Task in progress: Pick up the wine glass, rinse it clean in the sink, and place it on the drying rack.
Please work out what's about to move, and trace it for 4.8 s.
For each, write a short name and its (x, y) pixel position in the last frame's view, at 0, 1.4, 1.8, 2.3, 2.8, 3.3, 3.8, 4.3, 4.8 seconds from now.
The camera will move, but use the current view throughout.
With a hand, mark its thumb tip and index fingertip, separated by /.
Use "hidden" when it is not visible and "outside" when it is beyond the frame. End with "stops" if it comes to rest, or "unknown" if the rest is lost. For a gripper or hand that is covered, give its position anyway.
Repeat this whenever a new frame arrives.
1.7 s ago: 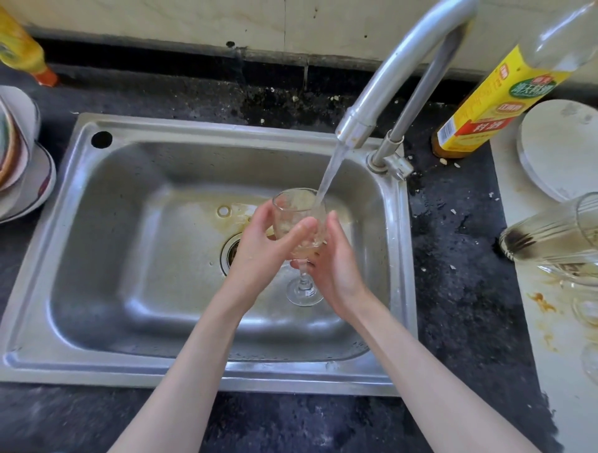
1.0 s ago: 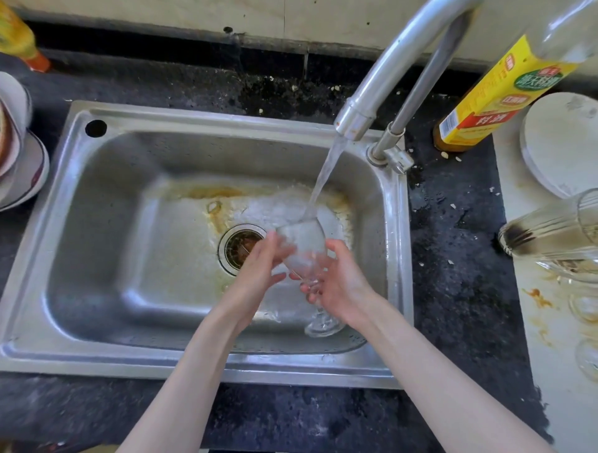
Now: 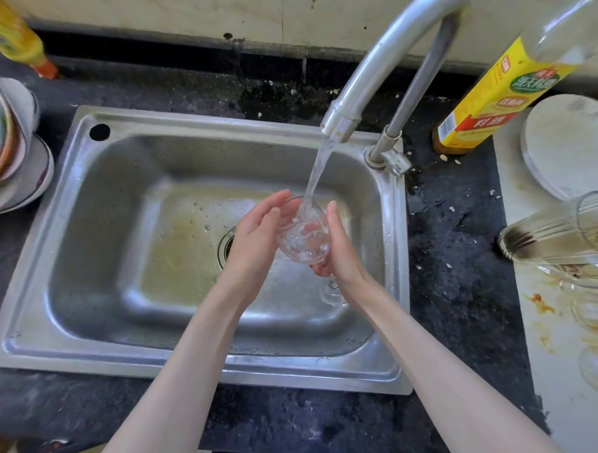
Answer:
clear wine glass: (307, 241) (297, 236) (302, 230) (302, 230) (296, 225) (302, 219) (318, 218) (313, 212) (320, 215)
left hand: (277, 210)/(293, 196) (296, 186)/(291, 196) (310, 180)/(295, 175) (301, 176)/(293, 176) (290, 171)/(280, 179) (272, 188)/(290, 171) (292, 195)/(306, 176) (341, 241)/(343, 212) (334, 242)/(331, 239)
right hand: (326, 201)/(293, 236) (307, 203)/(277, 243) (314, 200)/(280, 248) (315, 193)/(295, 243) (315, 193)/(280, 243) (329, 195)/(290, 228) (351, 186)/(304, 207) (342, 176)/(313, 203) (342, 172)/(309, 214)

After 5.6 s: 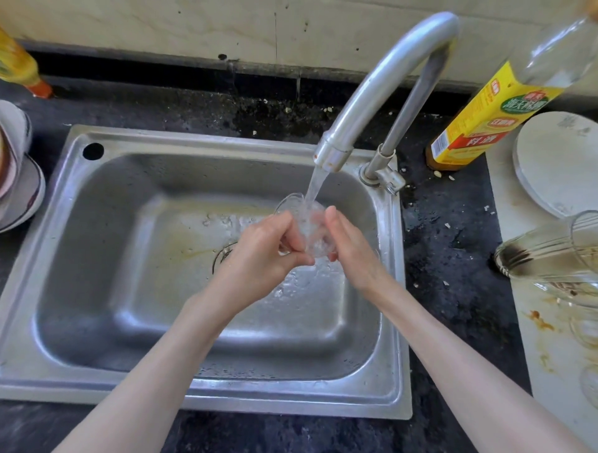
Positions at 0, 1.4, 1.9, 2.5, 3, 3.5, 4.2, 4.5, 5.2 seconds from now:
clear wine glass: (308, 230) (313, 241) (311, 248) (313, 252) (311, 259) (310, 260) (306, 259) (303, 262) (266, 246)
left hand: (314, 259)/(300, 250) (314, 259)/(306, 250) (311, 266)/(299, 253) (302, 285)/(325, 281) (297, 292)/(313, 286) (294, 288)/(304, 284) (293, 202)/(286, 230) (292, 199)/(305, 218) (228, 222)/(254, 241)
right hand: (326, 204)/(301, 223) (316, 210)/(298, 229) (296, 221)/(293, 222) (318, 214)/(296, 254) (317, 213)/(288, 253) (324, 218)/(286, 264) (314, 221)/(291, 276) (308, 233)/(297, 269) (285, 250)/(277, 232)

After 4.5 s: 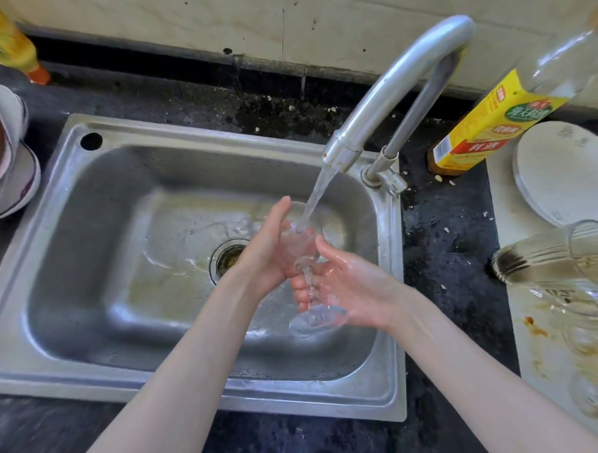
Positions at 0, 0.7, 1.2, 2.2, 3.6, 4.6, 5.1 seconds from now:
clear wine glass: (304, 262) (266, 244) (257, 238) (308, 227) (306, 230) (291, 234) (329, 258)
metal faucet handle: (393, 183) (393, 183) (393, 183) (393, 183) (397, 183) (405, 181) (405, 181)
left hand: (294, 197)/(306, 217) (228, 218)/(252, 239) (213, 203)/(230, 217) (329, 200)/(299, 179) (337, 246)/(307, 186) (293, 204)/(254, 202) (323, 296)/(287, 255)
right hand: (310, 232)/(298, 268) (287, 249)/(278, 231) (296, 232)/(293, 254) (343, 198)/(285, 209) (389, 200)/(383, 199) (338, 265)/(318, 287) (355, 231)/(346, 240)

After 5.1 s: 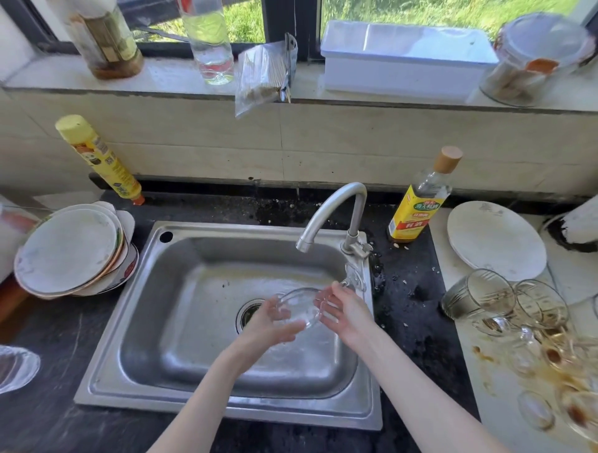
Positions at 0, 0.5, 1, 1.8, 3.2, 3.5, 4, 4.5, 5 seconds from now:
clear wine glass: (313, 302) (311, 317) (373, 326) hidden hidden hidden hidden hidden hidden
left hand: (308, 324)/(288, 302) (305, 341)/(292, 304) (292, 349)/(290, 323) unknown
right hand: (329, 284)/(323, 289) (316, 306)/(310, 308) (356, 332)/(348, 328) unknown

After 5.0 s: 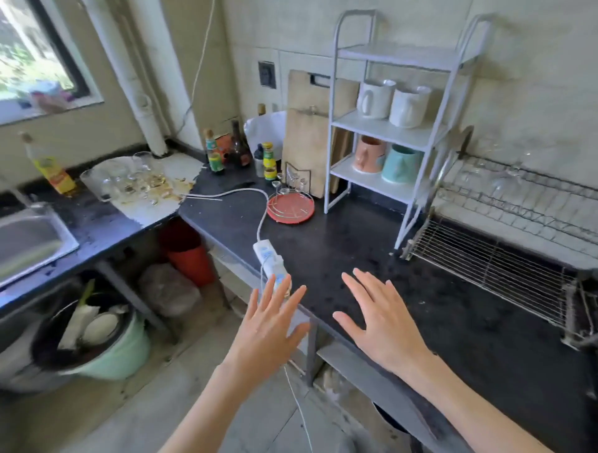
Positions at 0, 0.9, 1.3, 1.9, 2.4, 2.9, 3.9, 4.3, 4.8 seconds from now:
stained wine glass: (151, 193) (151, 193) (151, 193) (151, 193) (100, 199) outside (2, 247) (2, 246) (15, 249)
metal faucet handle: (38, 204) (38, 204) (38, 204) (38, 204) (38, 204) (38, 204) (27, 200) (17, 197) (17, 197)
left hand: (306, 322)/(299, 297) (53, 243)/(41, 232) (55, 211)/(49, 205) (61, 182)/(64, 187) (52, 205)/(39, 197) outside outside outside outside
right hand: (335, 309)/(343, 277) (92, 224)/(97, 204) (102, 188)/(107, 175) (123, 180)/(139, 165) (74, 184)/(82, 175) outside (24, 209)/(28, 203) (13, 209)/(15, 203) outside

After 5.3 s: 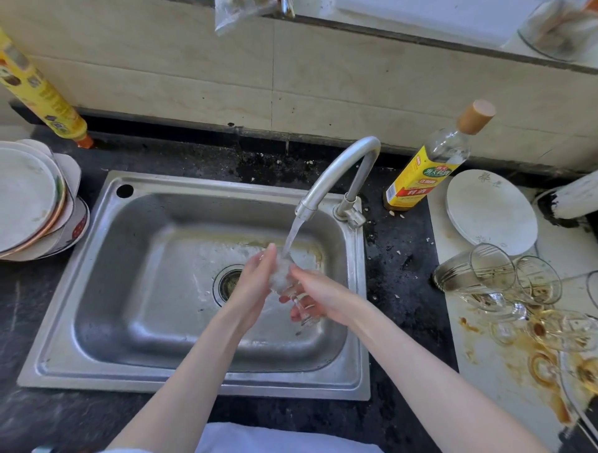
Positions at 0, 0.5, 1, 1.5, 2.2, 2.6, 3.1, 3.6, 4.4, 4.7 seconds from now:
stained wine glass: (288, 282) (282, 261) (279, 254) (289, 263) (298, 261) (296, 260) (295, 266) (305, 264) (308, 262) (301, 259)
left hand: (282, 241)/(291, 260) (286, 218)/(274, 232) (264, 214)/(285, 221) (288, 207)/(295, 213) (289, 235)/(302, 226) (284, 265)/(304, 240) (274, 261)/(283, 258) (290, 245)/(296, 260) (282, 251)/(289, 251) (300, 274)/(315, 268)
right hand: (285, 261)/(276, 288) (286, 227)/(269, 252) (298, 230)/(274, 241) (305, 233)/(276, 272) (314, 228)/(288, 265) (305, 221)/(274, 242) (299, 234)/(297, 260) (321, 229)/(300, 267) (321, 230)/(302, 262) (311, 220)/(287, 258)

